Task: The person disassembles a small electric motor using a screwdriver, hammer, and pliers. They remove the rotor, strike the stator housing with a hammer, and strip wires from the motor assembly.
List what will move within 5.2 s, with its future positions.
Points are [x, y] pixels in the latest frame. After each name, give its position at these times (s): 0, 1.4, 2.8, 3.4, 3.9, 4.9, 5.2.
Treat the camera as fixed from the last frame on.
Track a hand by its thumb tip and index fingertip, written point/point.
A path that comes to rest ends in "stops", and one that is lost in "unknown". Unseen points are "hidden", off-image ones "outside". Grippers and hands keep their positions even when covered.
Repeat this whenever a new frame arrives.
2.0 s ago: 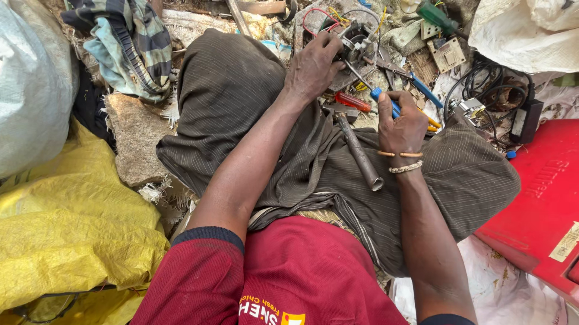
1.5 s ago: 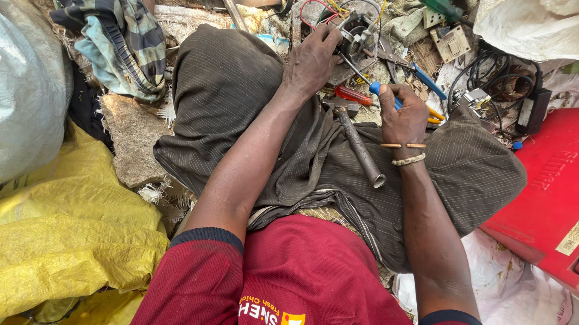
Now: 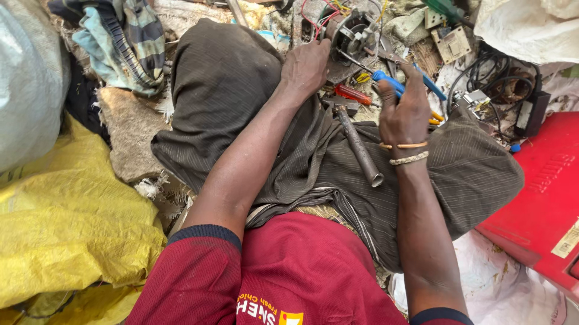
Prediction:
blue-handled screwdriver: [377, 76] [361, 101] [449, 65] [424, 67] [408, 67] [391, 79] [393, 85]
small electric motor with colored wires: [350, 34] [347, 33] [351, 39] [334, 48] [316, 34] [336, 44] [338, 44]
left hand: [323, 63]/[320, 55] [331, 47]/[329, 44] outside [337, 27]/[326, 22] [329, 40]/[328, 40] [326, 48]/[322, 36] [333, 39]/[338, 30]
right hand: [381, 83]/[399, 69] [378, 98]/[382, 95] [481, 87]/[467, 85] [424, 98]/[415, 85] [405, 97]/[399, 84] [399, 98]/[402, 90] [400, 105]/[402, 92]

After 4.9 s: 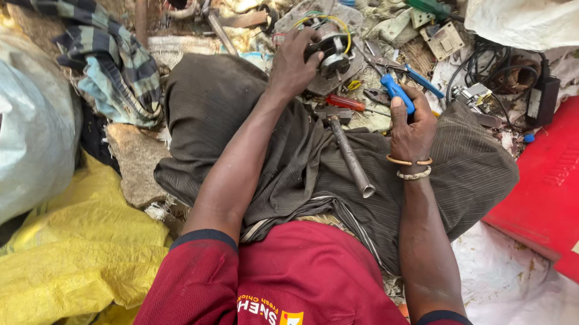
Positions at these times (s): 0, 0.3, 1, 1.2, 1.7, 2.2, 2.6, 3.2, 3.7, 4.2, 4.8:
blue-handled screwdriver: [386, 80] [388, 87] [376, 89] [370, 89] [369, 85] [372, 87] [373, 89] [383, 87] stops
small electric motor with colored wires: [328, 51] [329, 52] [327, 57] [330, 54] [336, 55] [344, 55] [346, 54] [350, 55] [355, 59] [356, 51] [354, 50]
left hand: [319, 56]/[315, 45] [324, 47]/[328, 38] [323, 48]/[329, 27] [336, 63]/[329, 32] [355, 72]/[341, 31] [366, 70]/[350, 33] [368, 70]/[350, 33] [372, 78]/[355, 37] [376, 81]/[360, 39] [375, 71]/[359, 32] [375, 71]/[363, 27]
right hand: [396, 99]/[399, 90] [397, 106]/[398, 93] [389, 106]/[389, 93] [381, 107]/[384, 93] [374, 101]/[382, 86] [374, 108]/[385, 88] [372, 113]/[384, 89] [387, 92]/[380, 91] [385, 87]/[394, 86] [373, 86]/[371, 94] [384, 84]/[380, 89]

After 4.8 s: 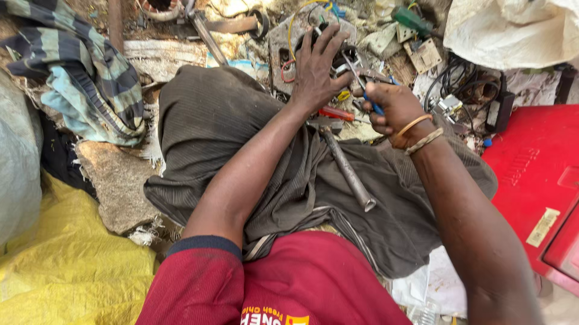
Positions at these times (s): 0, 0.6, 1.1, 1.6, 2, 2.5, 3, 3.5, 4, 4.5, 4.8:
left hand: [355, 77]/[345, 33] [354, 74]/[340, 31] [355, 70]/[338, 33] [360, 72]/[343, 36] [361, 72]/[341, 36] [362, 72]/[340, 37] [357, 77]/[340, 41] [353, 78]/[336, 40] stops
right hand: [366, 91]/[360, 95] [363, 98]/[366, 86] [359, 94]/[353, 92] [361, 90]/[357, 95] [367, 91]/[375, 77] [362, 100]/[368, 85] [364, 92]/[360, 101] [366, 85]/[365, 93] [365, 79]/[357, 85] [359, 92]/[356, 94] [367, 91]/[370, 83]

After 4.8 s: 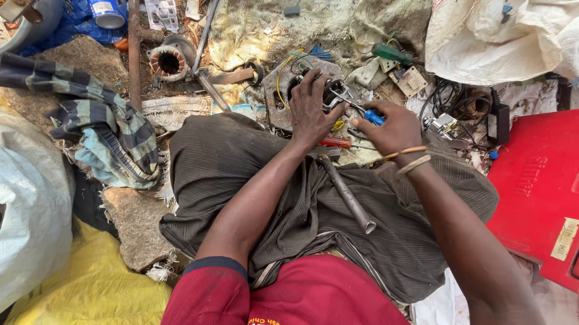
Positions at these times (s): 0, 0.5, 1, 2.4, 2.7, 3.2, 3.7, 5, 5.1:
blue-handled screwdriver: [367, 114] [363, 114] [366, 116] [369, 122] [372, 117] [373, 123] [372, 124] [369, 123] [365, 125]
left hand: [346, 108]/[328, 76] [345, 110]/[328, 77] [347, 110]/[327, 78] [359, 107]/[336, 80] [357, 106]/[335, 78] [360, 104]/[337, 79] [358, 105]/[335, 78] [351, 106]/[330, 79] [349, 106]/[328, 78]
right hand: [363, 118]/[366, 110] [366, 115]/[366, 110] [366, 118]/[365, 111] [372, 124]/[369, 120] [373, 125]/[375, 111] [380, 126]/[386, 137] [386, 127]/[388, 134] [373, 128]/[384, 131] [368, 130]/[378, 132]

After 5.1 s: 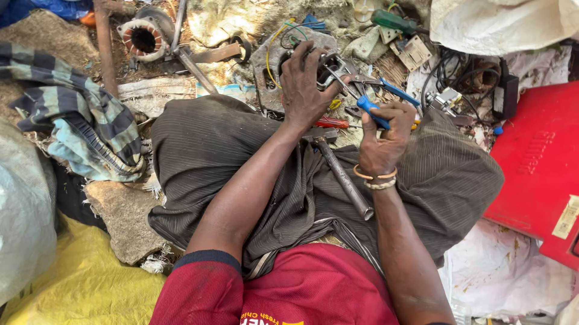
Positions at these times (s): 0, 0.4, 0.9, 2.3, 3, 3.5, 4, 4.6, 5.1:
blue-handled screwdriver: [364, 103] [367, 98] [367, 101] [369, 100] [372, 99] [375, 100] [375, 99] [369, 99] [374, 103]
right hand: [366, 108]/[378, 110] [367, 107]/[384, 104] [382, 102]/[384, 105] [374, 102]/[388, 103] [378, 106]/[390, 102] [386, 100]/[391, 104] [389, 101]/[391, 101] [375, 106]/[382, 102] [384, 103]/[386, 107]

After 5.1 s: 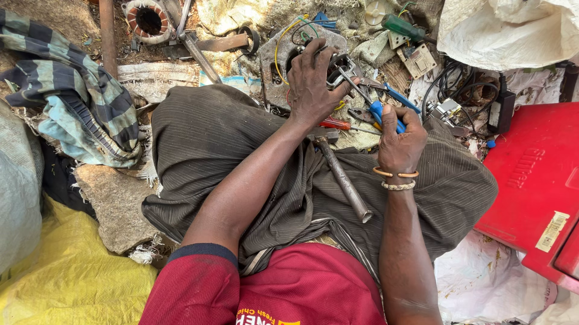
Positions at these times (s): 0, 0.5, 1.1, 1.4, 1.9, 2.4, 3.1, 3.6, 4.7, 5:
blue-handled screwdriver: [375, 107] [376, 101] [381, 100] [382, 100] [367, 100] [339, 51] [291, 29] [290, 39] [292, 39] [308, 29]
small electric motor with colored wires: [330, 70] [329, 69] [332, 68] [333, 69] [332, 68] [320, 70] [323, 71] [319, 68] [329, 73] [342, 62]
long thin motor bolt: hidden hidden hidden hidden hidden hidden hidden hidden [343, 97] [345, 34]
left hand: [357, 83]/[335, 51] [355, 84]/[335, 52] [357, 86]/[334, 52] [355, 83]/[335, 51] [361, 86]/[335, 41] [334, 69]/[332, 68] [298, 41]/[308, 62] [300, 50]/[306, 68] [306, 50]/[311, 67] [316, 35]/[317, 44]
right hand: [386, 108]/[386, 113] [374, 110]/[395, 109] [390, 105]/[401, 108] [385, 109]/[402, 102] [378, 111]/[385, 107] [387, 84]/[386, 73] [331, 98]/[342, 71] [319, 91]/[325, 88] [350, 102]/[357, 102] [353, 56]/[359, 50]

